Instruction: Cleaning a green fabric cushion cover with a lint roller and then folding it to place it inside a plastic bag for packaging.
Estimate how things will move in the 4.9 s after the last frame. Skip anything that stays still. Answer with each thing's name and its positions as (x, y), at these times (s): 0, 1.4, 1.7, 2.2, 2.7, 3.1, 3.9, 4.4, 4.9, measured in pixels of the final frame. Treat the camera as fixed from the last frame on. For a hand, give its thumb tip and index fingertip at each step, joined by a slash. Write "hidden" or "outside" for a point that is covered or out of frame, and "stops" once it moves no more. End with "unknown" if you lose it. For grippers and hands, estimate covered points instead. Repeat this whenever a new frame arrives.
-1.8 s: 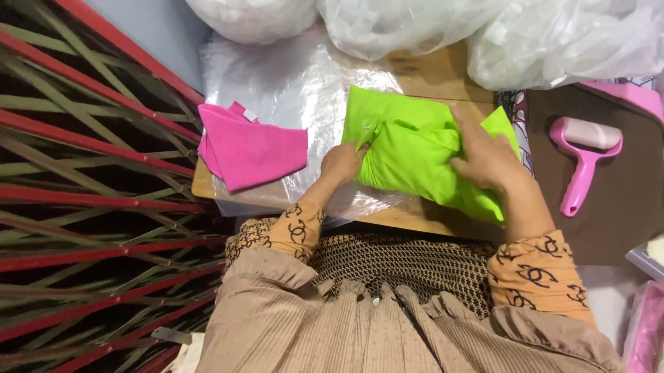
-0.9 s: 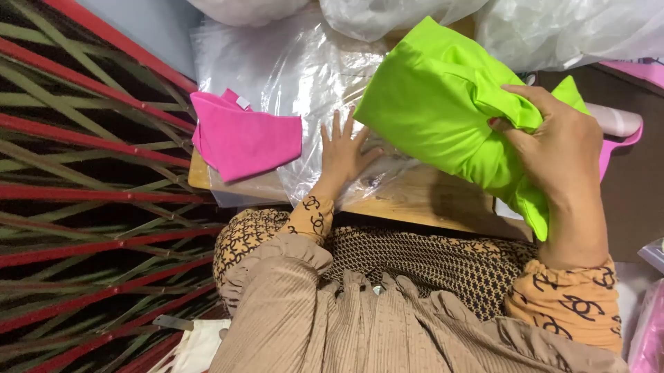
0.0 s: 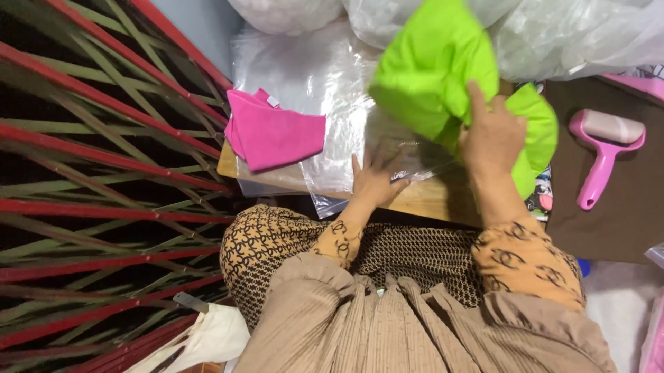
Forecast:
lime green cushion: (467, 98) (527, 79) (497, 91) (503, 130) (432, 99) (483, 85) (510, 101) (511, 93) (487, 120)
clear plastic bag: (379, 119) (322, 89) (312, 86) (314, 88) (314, 88) (314, 88) (334, 95) (349, 92) (353, 118)
left hand: (410, 181)/(402, 153) (388, 147)/(382, 111) (392, 127)/(364, 67) (429, 170)/(441, 111) (423, 147)/(432, 110) (433, 144)/(435, 128) (383, 155)/(370, 100) (367, 134)/(373, 129) (395, 201)/(390, 171)
right hand: (470, 131)/(471, 87) (547, 97)/(580, 62) (535, 120)/(559, 54) (483, 134)/(455, 125) (465, 101)/(513, 67) (506, 99)/(510, 64) (564, 129)/(541, 82) (560, 103)/(548, 71) (466, 106)/(445, 95)

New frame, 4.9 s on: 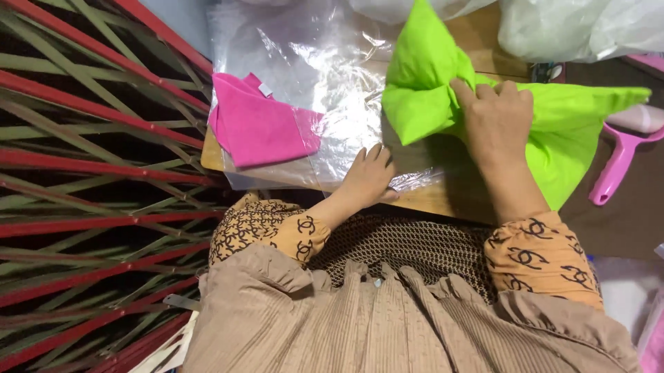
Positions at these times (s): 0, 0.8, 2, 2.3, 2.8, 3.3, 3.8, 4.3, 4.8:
lime green cushion: (498, 112) (513, 105) (505, 111) (502, 110) (493, 102) (480, 112) (477, 99) (489, 83) (471, 119)
clear plastic bag: (353, 109) (353, 100) (359, 105) (365, 97) stops
left hand: (396, 195)/(391, 164) (351, 100)/(330, 78) (398, 160)/(396, 124) (437, 147)/(425, 139) (456, 136)/(466, 92) (412, 100)/(408, 106) (392, 132)/(436, 94) (398, 119)/(439, 81) (414, 108)/(418, 105)
right hand: (475, 96)/(452, 83) (359, 157)/(355, 127) (484, 100)/(518, 59) (522, 107)/(547, 69) (485, 119)/(479, 96) (485, 123)/(455, 111) (449, 158)/(462, 84) (489, 98)/(523, 20) (461, 143)/(452, 113)

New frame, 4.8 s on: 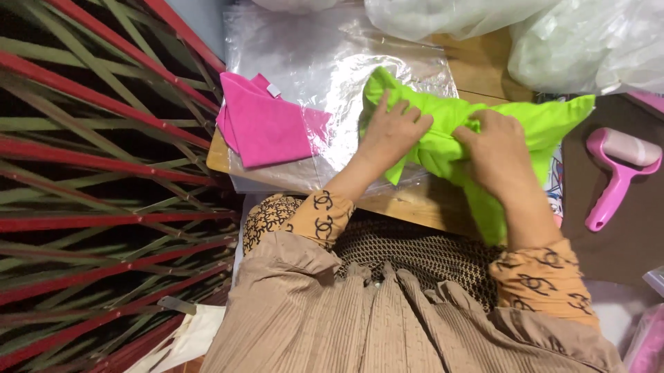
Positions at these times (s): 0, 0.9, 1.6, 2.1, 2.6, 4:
lime green cushion: (472, 140) (490, 129) (516, 130) (511, 166) (533, 141) (533, 141)
clear plastic bag: (363, 112) (365, 115) (378, 114) (370, 121) (369, 113) (367, 43)
left hand: (417, 125)/(421, 122) (393, 166)/(388, 132) (427, 147)/(403, 90) (415, 142)/(405, 89) (410, 177)/(402, 150) (207, 42)/(194, 28)
right hand: (461, 162)/(454, 132) (503, 137)/(496, 94) (531, 133)/(528, 90) (506, 174)/(476, 142) (470, 150)/(502, 98) unknown

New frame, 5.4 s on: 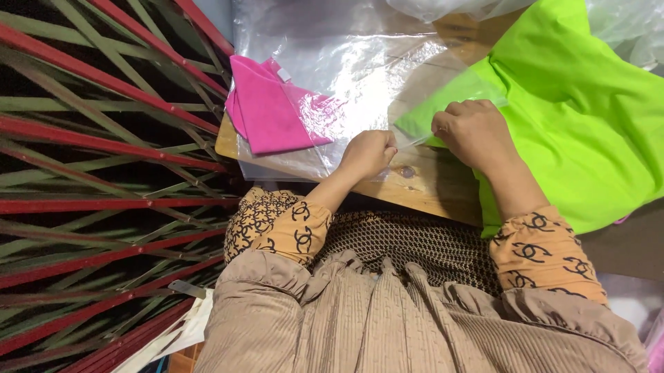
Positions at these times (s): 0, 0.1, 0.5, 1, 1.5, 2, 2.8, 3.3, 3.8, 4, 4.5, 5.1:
lime green cushion: (555, 124) (555, 124) (555, 124) (549, 121) (576, 118) (536, 139) (507, 133) (494, 157) (481, 168) (483, 169) (491, 174) (486, 170)
clear plastic bag: (368, 93) (369, 91) (367, 87) (366, 82) (366, 88) (369, 89) (349, 88) (352, 88) (334, 108) (336, 106) (346, 91) (358, 80)
left hand: (392, 152)/(391, 152) (393, 151)/(390, 152) (388, 133)/(393, 130) (381, 129)/(391, 128) (402, 159)/(401, 151) (408, 154)/(411, 133) (399, 139)/(412, 114) (398, 115)/(405, 111) (388, 111)/(414, 85) (387, 113)/(402, 104) (408, 102)/(432, 72) (428, 120)/(470, 85)
right hand: (442, 128)/(441, 122) (438, 132)/(437, 119) (426, 136)/(431, 143) (473, 137)/(454, 111) (577, 143)/(566, 84) (454, 172)/(419, 147) (437, 144)/(434, 125) (499, 108)/(498, 63) (476, 146)/(450, 112) (485, 140)/(458, 103) (477, 140)/(435, 129) (443, 132)/(438, 138)

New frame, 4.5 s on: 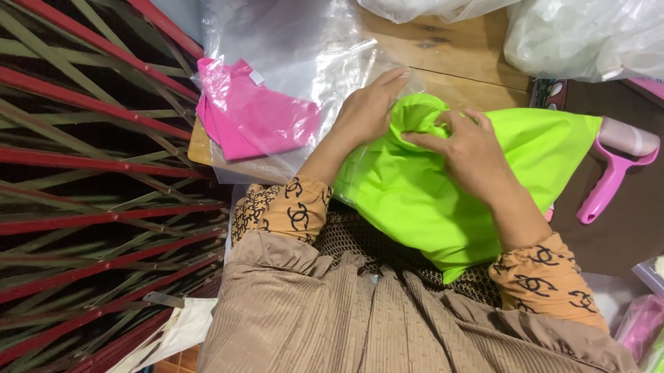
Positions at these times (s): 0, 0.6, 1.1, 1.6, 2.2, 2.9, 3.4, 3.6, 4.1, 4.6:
lime green cushion: (465, 178) (461, 173) (460, 160) (454, 158) (439, 141) (426, 151) (404, 154) (392, 158) (382, 162) (426, 142)
clear plastic bag: (322, 98) (333, 87) (340, 75) (329, 84) (333, 83) (332, 71) (318, 68) (311, 66) (315, 66) (365, 58)
left hand: (384, 107)/(406, 77) (404, 125)/(443, 89) (385, 131)/(428, 99) (370, 167)/(368, 148) (377, 158)/(375, 162) (396, 133)/(389, 109) (390, 82)/(398, 72) (401, 81)/(390, 82) (414, 100)/(408, 98) (377, 109)/(396, 86)
right hand: (453, 142)/(412, 133) (420, 136)/(416, 141) (447, 98)/(439, 89) (399, 176)/(407, 144) (387, 176)/(384, 143) (459, 111)/(463, 109) (443, 121)/(440, 94) (419, 143)/(402, 123) (402, 135)/(414, 121) (492, 100)/(522, 71)

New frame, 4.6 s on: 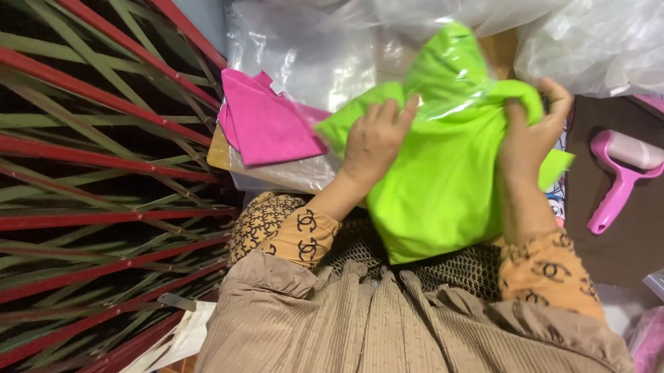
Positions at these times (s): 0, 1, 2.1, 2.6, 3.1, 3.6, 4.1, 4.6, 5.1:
lime green cushion: (441, 150) (451, 147) (414, 149) (404, 156) (438, 126) (439, 127) (437, 118) (431, 134) (420, 136)
clear plastic bag: (384, 67) (381, 74) (354, 68) (350, 74) (408, 62) (411, 68) (406, 63) (390, 74) (390, 73)
left hand: (392, 117)/(413, 96) (390, 178)/(383, 171) (411, 97)/(423, 87) (430, 108)/(405, 117) (377, 133)/(389, 115) (382, 142)/(362, 133) (379, 139)/(384, 127) (378, 157)/(387, 149) (422, 140)/(419, 126)
right hand: (507, 112)/(538, 84) (389, 188)/(400, 153) (460, 133)/(446, 116) (429, 146)/(427, 135) (509, 118)/(544, 102) (405, 219)/(388, 174) (461, 163)/(443, 142) (417, 202)/(404, 170) (472, 139)/(480, 131)

